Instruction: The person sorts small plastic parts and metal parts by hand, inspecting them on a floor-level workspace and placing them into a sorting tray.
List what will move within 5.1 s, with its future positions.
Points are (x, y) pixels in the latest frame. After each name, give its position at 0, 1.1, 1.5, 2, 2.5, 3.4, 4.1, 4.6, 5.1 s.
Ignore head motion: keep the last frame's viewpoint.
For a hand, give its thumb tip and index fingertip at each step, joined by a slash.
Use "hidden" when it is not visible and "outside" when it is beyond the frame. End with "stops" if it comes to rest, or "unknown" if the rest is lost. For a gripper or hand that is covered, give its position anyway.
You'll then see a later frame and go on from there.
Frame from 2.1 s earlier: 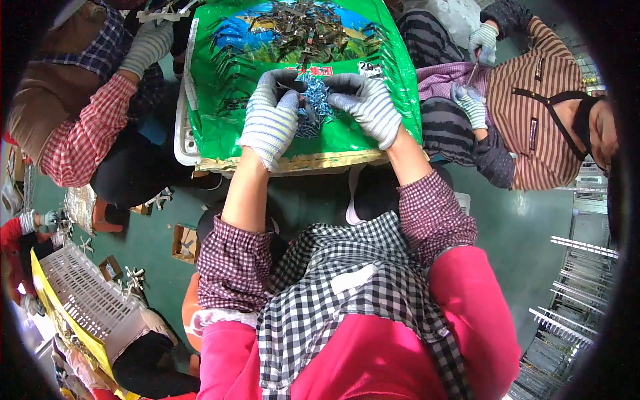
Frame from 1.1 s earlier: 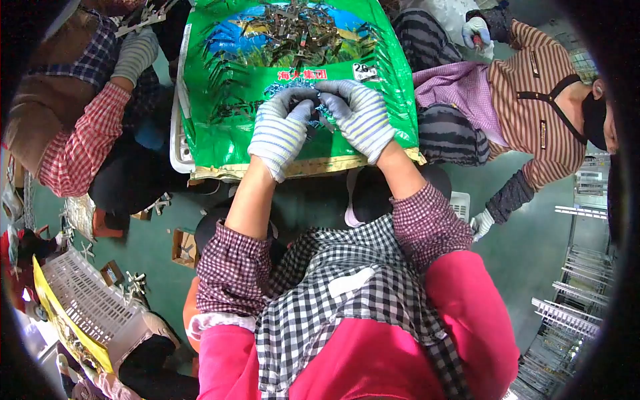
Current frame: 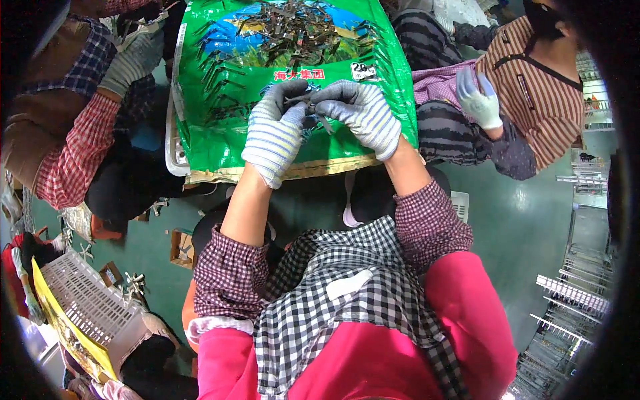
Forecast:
dark bent metal strip clip: (311, 106) (308, 104) (337, 31) hidden hidden hidden hidden hidden hidden
dark bent metal strip clip: hidden hidden hidden hidden hidden (285, 62) (285, 84) (291, 89) (296, 105)
left hand: (306, 105)/(306, 84) (300, 100)/(304, 83) (298, 113)/(287, 86) (300, 105)/(292, 84) (302, 100)/(295, 80) (290, 81)/(272, 56) (278, 90)/(277, 78) (286, 88)/(291, 77) (285, 89)/(291, 78)
right hand: (320, 107)/(313, 98) (311, 103)/(306, 92) (346, 34)/(348, 30) (366, 11)/(367, 8) (328, 20)/(334, 16) (298, 52)/(289, 59) (330, 117)/(336, 114) (311, 104)/(309, 100) (298, 98)/(298, 97)

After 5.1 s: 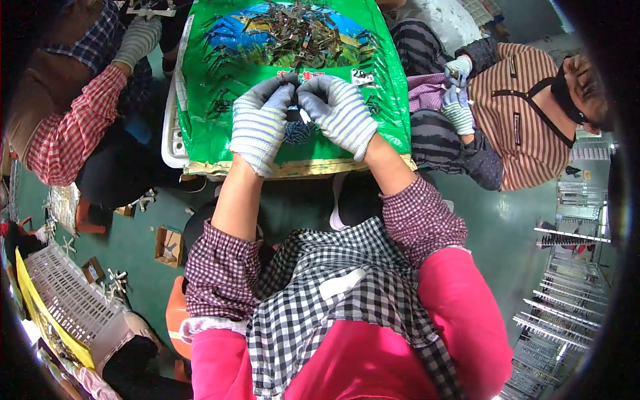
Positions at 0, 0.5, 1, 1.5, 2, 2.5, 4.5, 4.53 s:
left hand: (291, 86)/(297, 77) (291, 93)/(296, 80) (298, 93)/(302, 76) (300, 99)/(297, 81) (306, 105)/(302, 88) (310, 105)/(306, 90) (311, 98)/(312, 92) (314, 99)/(316, 93)
right hand: (302, 97)/(301, 97) (301, 95)/(301, 88) (305, 95)/(300, 87) (310, 85)/(308, 83) (369, 20)/(372, 18) (350, 16)/(352, 15) (338, 97)/(333, 95) (340, 95)/(334, 94)

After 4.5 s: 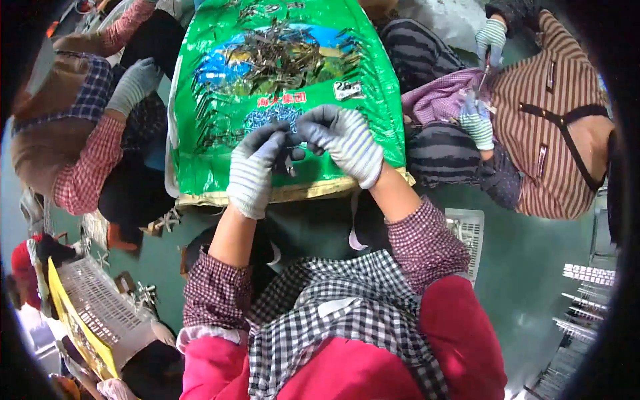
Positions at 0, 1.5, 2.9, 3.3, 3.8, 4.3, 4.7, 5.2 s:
dark bent metal strip clip: (289, 154) (288, 160) (320, 147) (319, 147) (320, 147) (320, 152) (320, 156) (320, 161)
left hand: (280, 135)/(286, 126) (282, 162)/(288, 140) (312, 161)/(313, 142) (315, 156)/(313, 144) (313, 161)/(315, 146) (328, 154)/(326, 140) (322, 160)/(322, 146) (313, 166)/(314, 154)
right hand: (302, 127)/(299, 126) (291, 160)/(287, 148) (319, 151)/(317, 141) (323, 148)/(321, 138) (327, 141)/(323, 129) (357, 121)/(349, 111) (352, 130)/(341, 122) (321, 153)/(318, 144)

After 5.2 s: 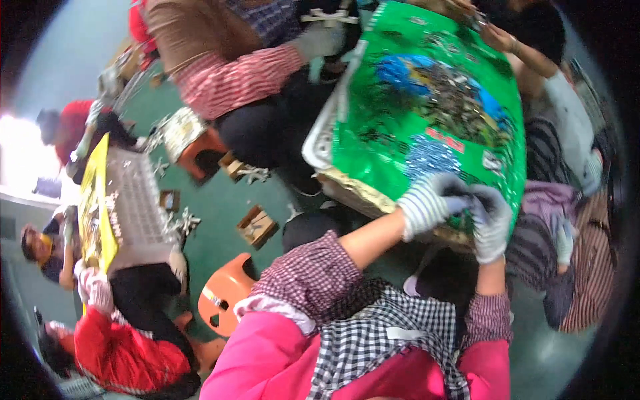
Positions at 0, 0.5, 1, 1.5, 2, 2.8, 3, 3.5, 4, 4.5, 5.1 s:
dark bent metal strip clip: (470, 203) (465, 203) (460, 193) (463, 198) (473, 100) hidden hidden hidden hidden hidden hidden
dark bent metal strip clip: hidden hidden hidden hidden hidden hidden hidden hidden (456, 158) (419, 133) (439, 167)
left hand: (468, 204)/(467, 195) (465, 194)/(467, 189) (460, 190)/(465, 182) (462, 201)/(470, 182) (463, 197)/(463, 164) (454, 190)/(460, 172) (465, 193)/(471, 177) (469, 179)/(470, 165) (450, 143)/(456, 150) (432, 133)/(428, 122) (442, 152)/(440, 143)
right hand: (473, 197)/(473, 189) (471, 195)/(471, 187) (465, 194)/(465, 183) (462, 190)/(465, 181) (472, 108)/(472, 101) (419, 42)/(426, 41) (418, 62)/(429, 58) (458, 57)/(463, 57) (468, 171)/(470, 161) (474, 186)/(476, 179) (465, 180)/(468, 179)

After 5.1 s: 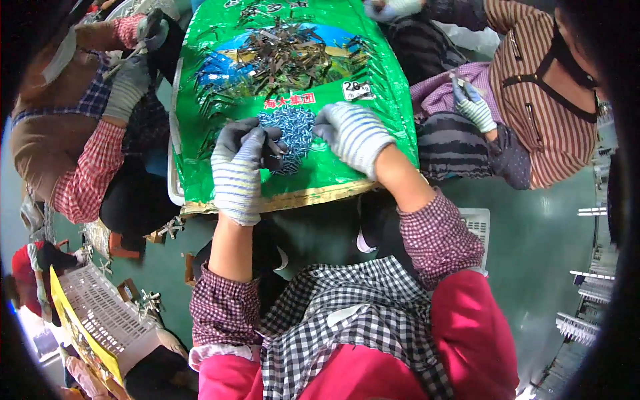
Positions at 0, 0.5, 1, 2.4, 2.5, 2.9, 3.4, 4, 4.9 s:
dark bent metal strip clip: (268, 143) (287, 144) (294, 149) hidden hidden hidden hidden hidden hidden
left hand: (259, 129)/(258, 119) (279, 133)/(282, 121) (280, 144)/(285, 128) (282, 128)/(291, 118) (285, 127)/(296, 121) (265, 131)/(277, 122) (275, 146)/(289, 129) (279, 162)/(292, 130) (349, 199)/(350, 164)
right hand: (317, 131)/(323, 126) (303, 139)/(300, 132) (301, 141)/(300, 132) (299, 135)/(303, 122) (299, 131)/(299, 126) (289, 128)/(294, 119) (292, 127)/(291, 124) (295, 128)/(288, 116) (336, 174)/(341, 164)

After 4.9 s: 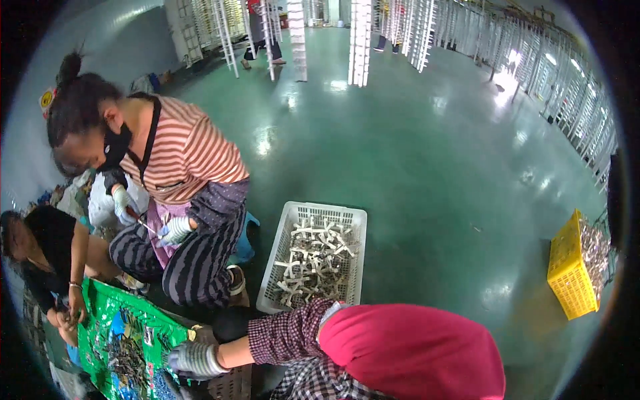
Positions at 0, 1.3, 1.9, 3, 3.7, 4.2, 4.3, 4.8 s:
dark bent metal strip clip: hidden hidden hidden (133, 381) outside (162, 387) (166, 392) (161, 382)
left hand: (180, 385)/(170, 371) (183, 370)/(171, 362) (183, 373)/(171, 365) (142, 386)/(134, 382) outside/(140, 398) (158, 394)/(157, 388) (162, 397)/(162, 391) (164, 390)/(158, 384)
right hand: (183, 375)/(178, 370) (112, 299)/(110, 293) (117, 324)/(117, 316) (136, 383)/(135, 382) (177, 372)/(173, 367) (164, 381)/(161, 377) (166, 390)/(162, 387) (168, 386)/(157, 382)

